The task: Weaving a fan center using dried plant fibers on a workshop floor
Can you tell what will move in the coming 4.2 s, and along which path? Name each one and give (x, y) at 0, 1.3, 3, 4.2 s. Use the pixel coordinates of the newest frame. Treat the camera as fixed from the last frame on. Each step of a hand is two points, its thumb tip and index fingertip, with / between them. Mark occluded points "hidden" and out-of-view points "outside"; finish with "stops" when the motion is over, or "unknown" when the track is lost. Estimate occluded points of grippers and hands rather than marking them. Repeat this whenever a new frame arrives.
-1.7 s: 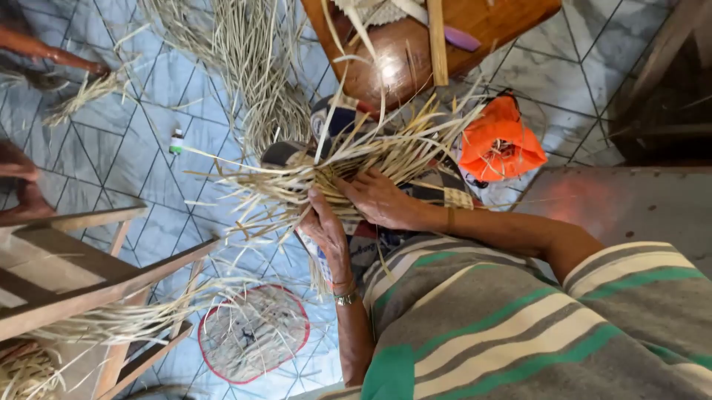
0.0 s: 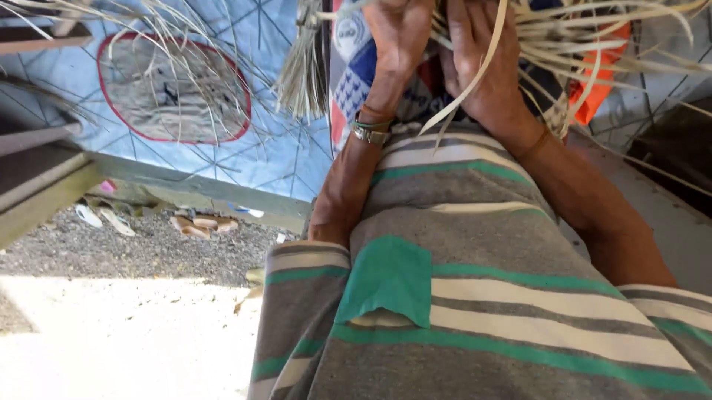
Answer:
partly woven straw piece with long loose strands: (443, 13) outside (443, 4) (363, 1)
right hand: (444, 49)/outside (446, 56)/(449, 33) (440, 46)/outside (396, 37)/(380, 8)

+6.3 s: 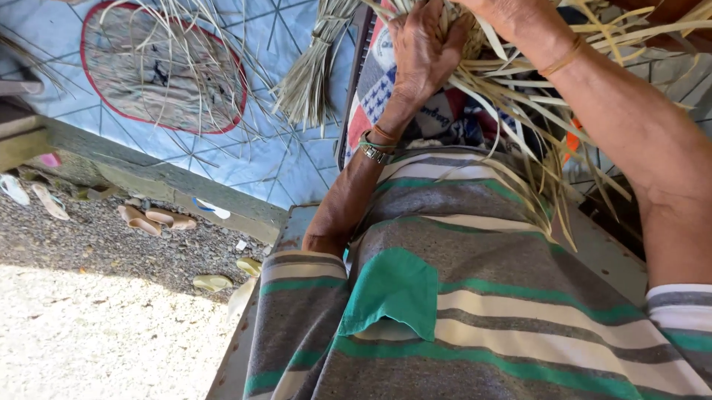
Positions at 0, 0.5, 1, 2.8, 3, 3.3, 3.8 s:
partly woven straw piece with long loose strands: (462, 28) (466, 26) (465, 40) (452, 31) (464, 31) (477, 29) (478, 24)
left hand: (466, 19)/outside (458, 19)/(458, 22) (448, 26)/(440, 45) (444, 13)/(429, 4) (461, 18)/(444, 14) (476, 18)/(461, 8) (464, 5)/(452, 24)

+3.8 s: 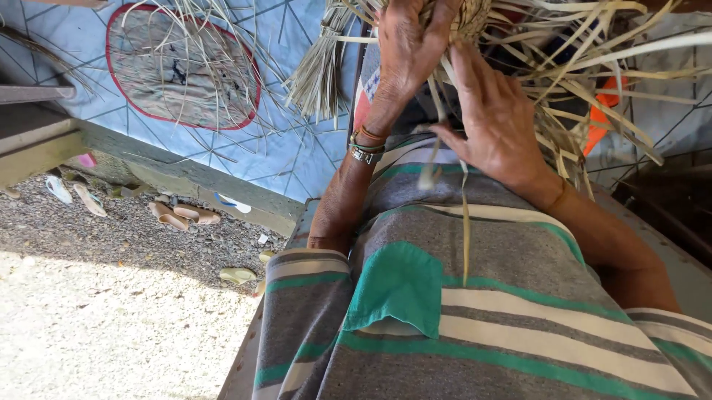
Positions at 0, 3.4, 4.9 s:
partly woven straw piece with long loose strands: (467, 17) (461, 30) (469, 34)
left hand: outside/(441, 19) (450, 21)/(456, 12) (476, 52)/(468, 40)
right hand: (434, 126)/(462, 47) outside unknown

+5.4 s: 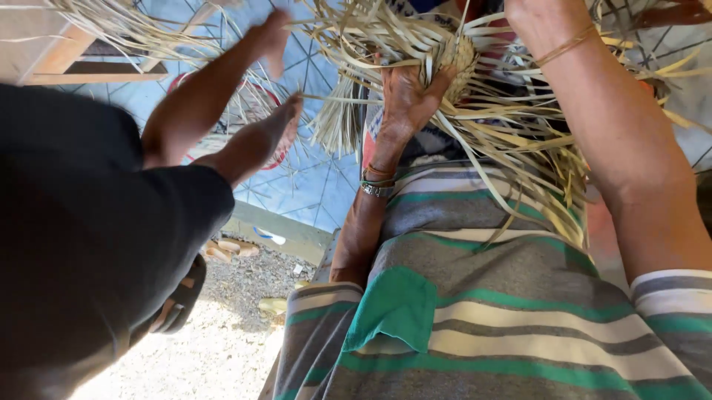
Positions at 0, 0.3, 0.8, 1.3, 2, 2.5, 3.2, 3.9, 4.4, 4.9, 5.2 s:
partly woven straw piece with long loose strands: (451, 58) (447, 62) (462, 48) (491, 50) (493, 62) (501, 57) (521, 58) (551, 49) (524, 67) (496, 69) (503, 64)
left hand: (452, 73)/(444, 66) (449, 67)/(434, 83) (448, 49)/(453, 63) (531, 113)/(500, 67) (489, 112)/(491, 83) (488, 124)/(493, 87) (501, 120)/(509, 94) (559, 109)/(552, 51) (534, 98)/(505, 48) (507, 97)/(476, 79) (515, 93)/(483, 72)

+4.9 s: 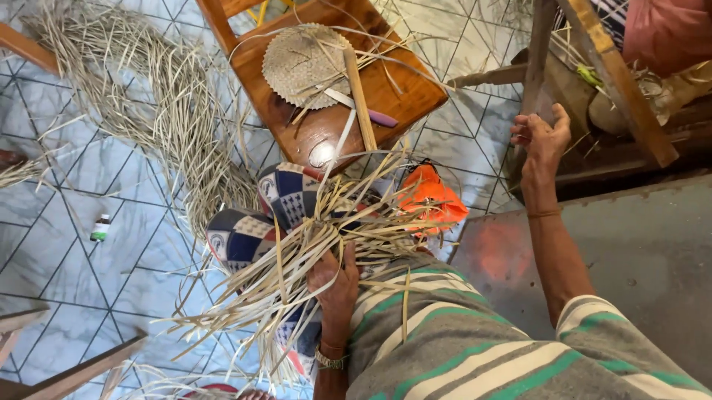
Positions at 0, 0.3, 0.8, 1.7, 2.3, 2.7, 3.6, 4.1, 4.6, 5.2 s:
partly woven straw piece with long loose strands: (332, 231) (332, 228) (331, 224) (323, 236) (322, 209) (345, 211) (373, 247) (380, 233) (368, 227) (339, 245)
left hand: (351, 241)/(326, 244) (352, 237)/(325, 238) (356, 236)/(325, 232) (325, 240)/(330, 250) (313, 284)/(302, 281) (314, 246)/(343, 228) (332, 216)/(375, 227) (334, 248)/(340, 239) (350, 254)/(325, 211) (212, 259)/(184, 240)
right hand: (535, 114)/(557, 103) (510, 128)/(534, 115) (481, 131)/(505, 102) (361, 268)/(345, 201) (337, 225)/(335, 213) (367, 247)/(368, 233) (398, 268)/(392, 257) (385, 257)/(380, 262) (416, 234)/(408, 230) (359, 259)/(366, 265)

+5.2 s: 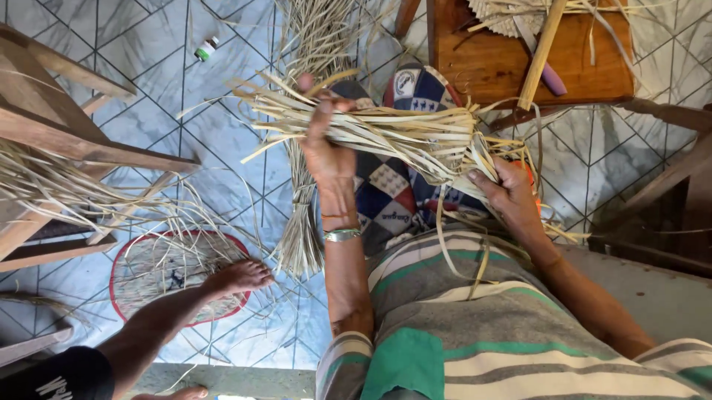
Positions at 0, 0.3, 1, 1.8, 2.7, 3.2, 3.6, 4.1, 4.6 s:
partly woven straw piece with long loose strands: (462, 150) (440, 141) (405, 140) (391, 142) (377, 149) (378, 144) (384, 140) (378, 146) (383, 144)
left hand: (330, 106)/(306, 77) (264, 117)/(252, 134) (391, 143)/(388, 140) (374, 159)/(373, 160) (355, 164)/(362, 167) (361, 163)/(366, 166) (367, 165)/(371, 168) (366, 167)/(366, 175) (365, 163)/(364, 175)
right hand: (468, 176)/(473, 184) (447, 173)/(454, 170) (422, 171)/(422, 150) (394, 173)/(391, 144) (377, 178)/(362, 161) (382, 166)/(381, 166) (381, 150)/(383, 153) (358, 147)/(350, 149) (345, 123)/(343, 120)

